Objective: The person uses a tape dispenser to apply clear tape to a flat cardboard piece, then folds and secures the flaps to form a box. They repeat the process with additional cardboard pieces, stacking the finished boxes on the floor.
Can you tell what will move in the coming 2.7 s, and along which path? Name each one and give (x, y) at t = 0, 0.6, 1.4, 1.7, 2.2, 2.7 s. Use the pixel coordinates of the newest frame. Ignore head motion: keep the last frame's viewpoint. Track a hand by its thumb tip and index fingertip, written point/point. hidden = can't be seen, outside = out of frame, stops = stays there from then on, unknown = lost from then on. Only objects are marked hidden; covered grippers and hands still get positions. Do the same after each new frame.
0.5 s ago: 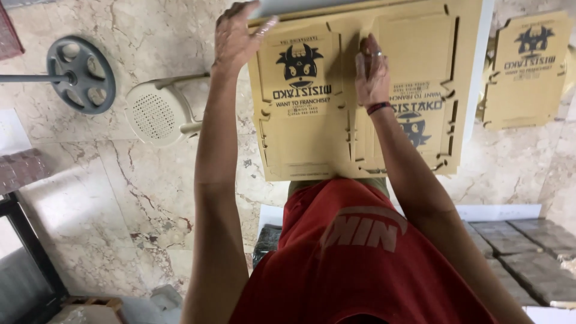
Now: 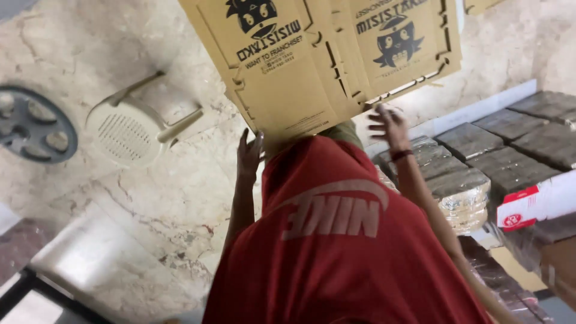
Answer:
printed die-cut cardboard sheet: (326, 45) (330, 63) (329, 60) (334, 47) (314, 50) (310, 54)
left hand: (262, 133)/(245, 129) (258, 148)/(250, 136) (323, 101)/(295, 59) (320, 93)/(307, 56) (336, 106)/(348, 92) (338, 101)/(343, 101)
right hand: (379, 104)/(375, 111) (353, 110)/(341, 107) (340, 113)/(333, 110) (350, 107)/(338, 107) (342, 109)/(347, 116) (340, 113)/(345, 115)

